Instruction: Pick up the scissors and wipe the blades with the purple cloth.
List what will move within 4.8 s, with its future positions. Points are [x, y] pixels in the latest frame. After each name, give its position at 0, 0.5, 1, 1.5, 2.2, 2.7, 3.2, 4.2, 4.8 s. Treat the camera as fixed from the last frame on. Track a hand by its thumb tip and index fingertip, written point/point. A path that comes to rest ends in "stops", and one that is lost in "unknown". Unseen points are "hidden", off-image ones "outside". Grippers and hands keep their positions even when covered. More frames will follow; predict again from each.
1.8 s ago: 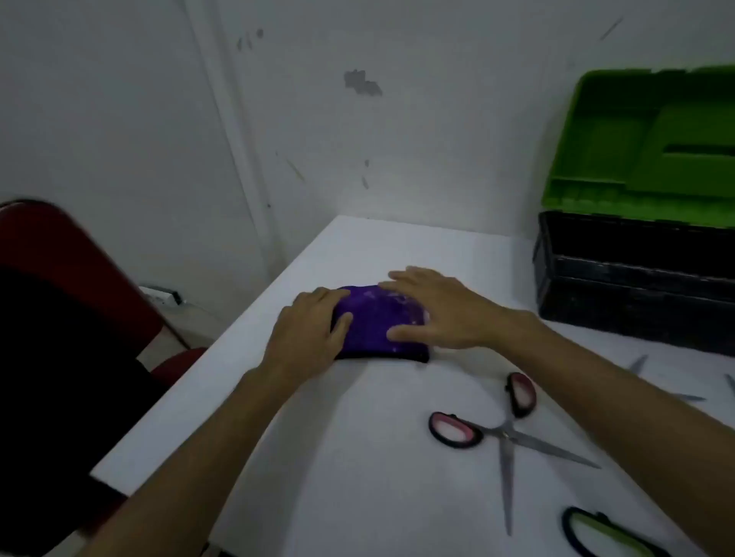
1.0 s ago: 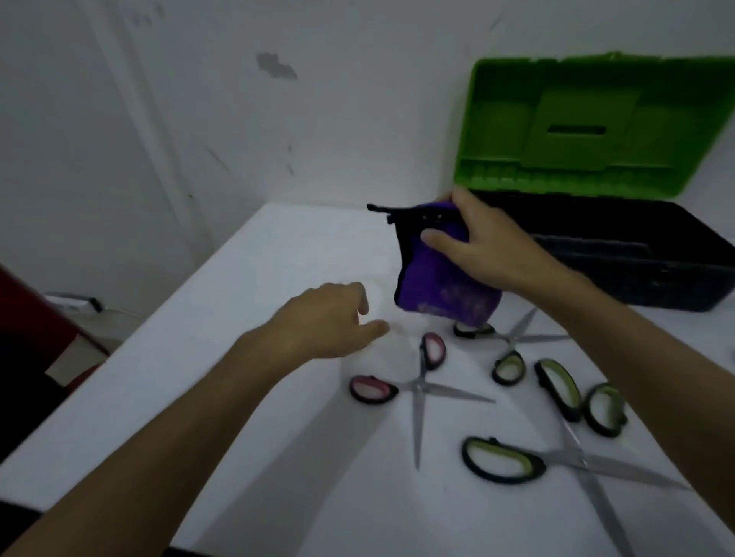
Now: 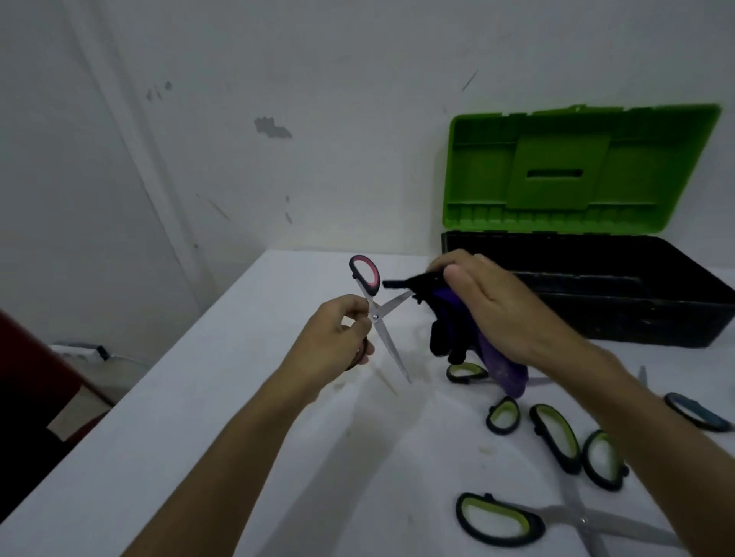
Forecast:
purple cloth with black trim: [471, 327] [455, 285] [475, 256] [477, 256] [496, 237] [531, 225] [514, 231] [470, 271] [440, 286]
pink and black handled scissors: [376, 315] [426, 294] [443, 258] [441, 259] [436, 245] [437, 250] [426, 249] [405, 244] [402, 254]
left hand: [364, 316]/[377, 316] [417, 296]/[430, 291] [431, 261]/[440, 254] [429, 259]/[436, 253] [426, 244]/[436, 241] [429, 247]/[435, 239] [415, 249]/[422, 242] [393, 247]/[403, 243] [387, 257]/[395, 254]
right hand: [449, 265]/[429, 277] [433, 291]/[446, 246] [471, 262]/[472, 231] [475, 268]/[467, 239] [499, 257]/[486, 216] [530, 239]/[522, 198] [509, 248]/[495, 206] [465, 282]/[441, 248] [444, 302]/[418, 271]

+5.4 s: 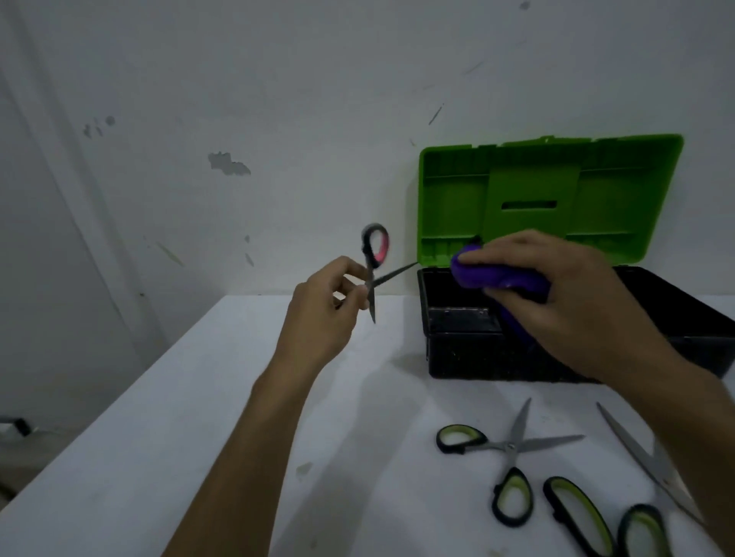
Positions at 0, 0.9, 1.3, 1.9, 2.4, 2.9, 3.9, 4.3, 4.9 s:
purple cloth with black trim: [500, 277] [446, 315] [495, 275] [476, 286] [472, 293] [452, 322] [455, 313] [514, 265] [459, 307]
pink and black handled scissors: [371, 284] [420, 324] [422, 319] [422, 317] [413, 318] [419, 320] [413, 320] [429, 310] [454, 336]
left hand: [362, 285]/[369, 281] [415, 311]/[409, 325] [418, 314]/[411, 325] [443, 342]/[417, 328] [432, 333]/[404, 333] [435, 330]/[405, 337] [426, 326]/[399, 334] [440, 309]/[419, 331] [456, 335]/[456, 339]
right hand: [485, 295]/[461, 254] [438, 329]/[426, 282] [489, 289]/[482, 249] [468, 298]/[454, 257] [466, 305]/[448, 270] [448, 331]/[428, 302] [457, 316]/[430, 290] [498, 273]/[485, 229] [473, 314]/[432, 292]

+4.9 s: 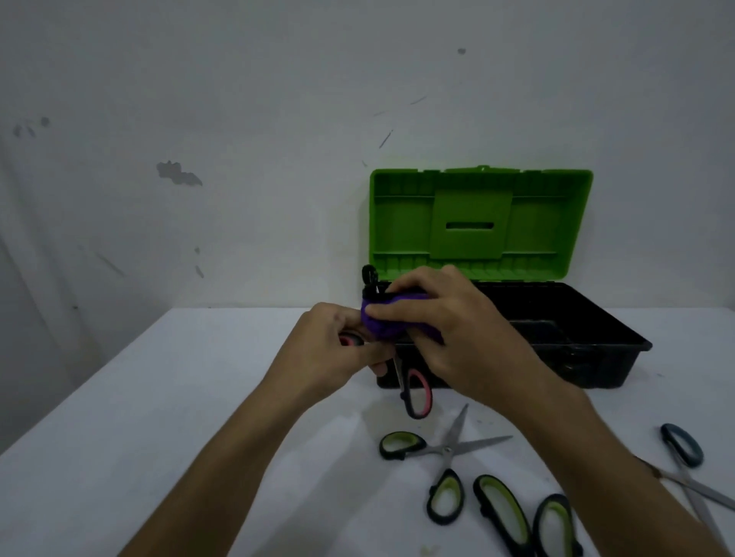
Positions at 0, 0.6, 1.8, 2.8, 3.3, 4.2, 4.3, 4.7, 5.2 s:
purple cloth with black trim: [397, 319] [426, 339] [424, 333] [446, 282] [441, 286] [401, 323] [408, 316] [434, 292] [367, 341]
pink and black handled scissors: [393, 347] [408, 369] [350, 299] [364, 300] [358, 308] [369, 341] [370, 340] [343, 329] [352, 342]
left hand: [395, 346]/[395, 349] [405, 370]/[400, 381] [346, 304]/[332, 314] [366, 309]/[375, 321] [364, 304]/[373, 331] [382, 356]/[370, 358] [378, 360]/[366, 362] [340, 338]/[336, 356] [352, 362]/[331, 317]
right hand: [411, 326]/[373, 305] [430, 337]/[388, 327] [426, 333]/[389, 305] [434, 293]/[418, 252] [429, 298]/[414, 255] [405, 331]/[383, 295] [411, 330]/[392, 294] [425, 302]/[415, 264] [372, 357]/[348, 323]

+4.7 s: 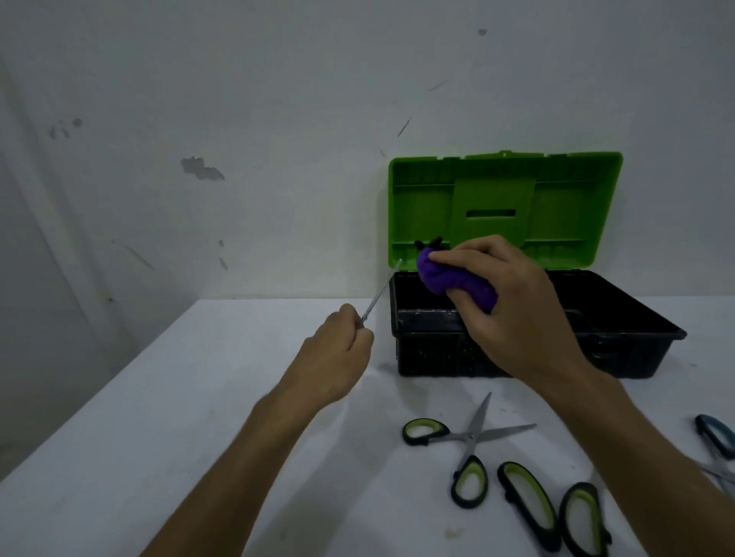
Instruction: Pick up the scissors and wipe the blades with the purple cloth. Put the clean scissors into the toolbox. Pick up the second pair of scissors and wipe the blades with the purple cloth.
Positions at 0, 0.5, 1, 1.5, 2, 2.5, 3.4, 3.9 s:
purple cloth with black trim: [456, 279] [389, 329] [492, 271] [499, 275] [510, 254] [506, 370] [405, 359] [372, 383]
pink and black handled scissors: [365, 317] [375, 329] [407, 289] [452, 312] [436, 321] stops
small green and black handled scissors: [471, 438] [471, 438] [471, 438] [471, 438] [471, 438] [468, 436] [352, 384] [345, 402]
left hand: [362, 326]/[359, 344] [375, 349]/[354, 305] [400, 311]/[392, 295] [449, 318]/[439, 311] [439, 266]/[428, 282] [425, 436]/[438, 405] [361, 389]/[338, 406] [364, 405]/[328, 424]
right hand: [447, 289]/[437, 252] [394, 344]/[370, 311] [497, 277]/[480, 250] [499, 280]/[480, 264] [500, 261]/[489, 231] [501, 372]/[482, 336] [405, 366]/[382, 332] [387, 409]/[356, 381]

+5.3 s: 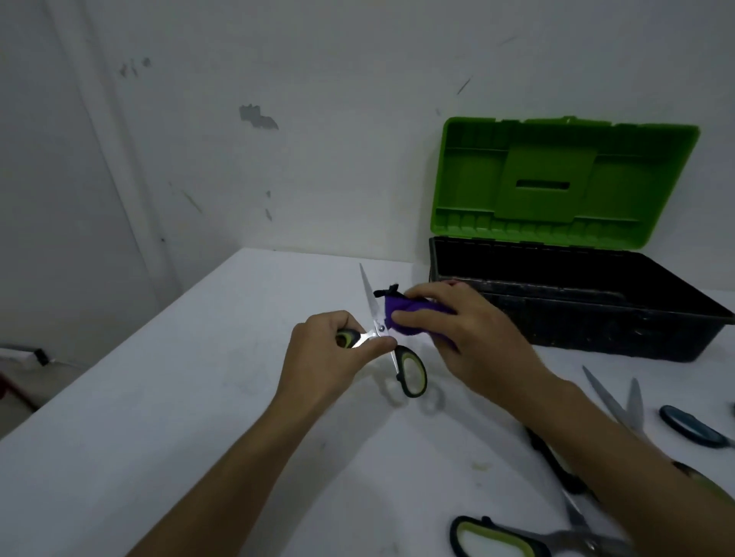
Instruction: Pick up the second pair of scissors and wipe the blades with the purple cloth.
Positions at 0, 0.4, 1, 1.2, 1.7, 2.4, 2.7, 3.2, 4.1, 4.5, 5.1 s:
purple cloth with black trim: [416, 314] [413, 316] [434, 302] [411, 350] [456, 276] [447, 299] [425, 320] [426, 311] [474, 299] [454, 285] [446, 292]
small green and black handled scissors: [380, 328] [383, 327] [396, 349] [397, 366] [405, 359] [398, 342] [387, 334] [381, 330] [361, 306] [374, 315] [379, 327]
left hand: [394, 335]/[361, 349] [408, 354]/[364, 322] [416, 364]/[356, 326] [418, 375]/[359, 329] [424, 371]/[366, 336] [402, 342]/[386, 355] [390, 333]/[368, 351] [385, 330]/[361, 349] [348, 309]/[360, 315] [367, 322]/[375, 323] [376, 325]/[378, 336]
right hand: [431, 338]/[403, 313] [427, 335]/[400, 304] [445, 323]/[417, 289] [416, 362]/[385, 332] [460, 292]/[439, 252] [445, 314]/[421, 274] [430, 335]/[403, 308] [433, 329]/[411, 295] [461, 276]/[450, 259] [446, 297]/[440, 261] [442, 306]/[435, 264]

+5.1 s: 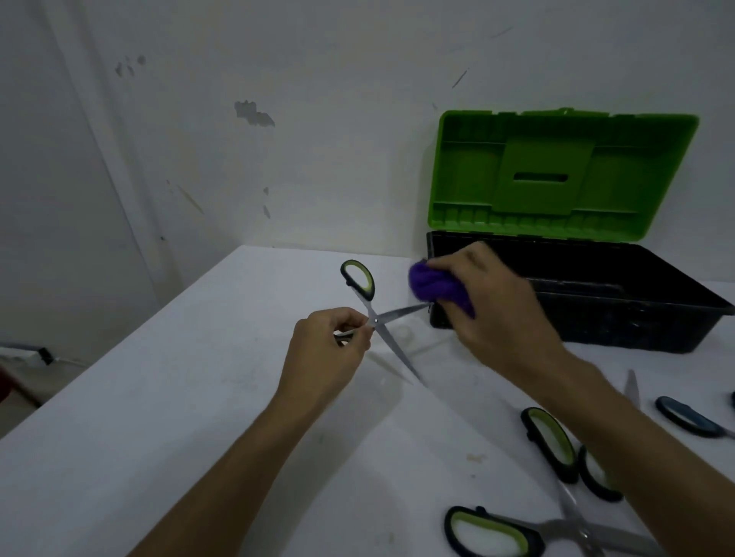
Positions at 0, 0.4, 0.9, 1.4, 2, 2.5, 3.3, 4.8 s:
purple cloth with black trim: [441, 286] [407, 332] [441, 310] [448, 308] [425, 307] [408, 321] [427, 338] [442, 321]
small green and black handled scissors: [376, 322] [383, 331] [377, 321] [376, 321] [369, 320] [375, 314] [352, 297] [328, 277]
left hand: [372, 320]/[374, 330] [378, 328]/[384, 337] [368, 322]/[374, 334] [365, 322]/[370, 335] [362, 323]/[369, 332] [359, 319]/[377, 321] [338, 307]/[353, 311] [317, 292]/[334, 296]
right hand: [438, 300]/[430, 258] [398, 345]/[386, 301] [441, 322]/[429, 292] [450, 324]/[437, 290] [430, 322]/[412, 289] [395, 336]/[397, 296] [423, 345]/[407, 318] [429, 334]/[419, 301]

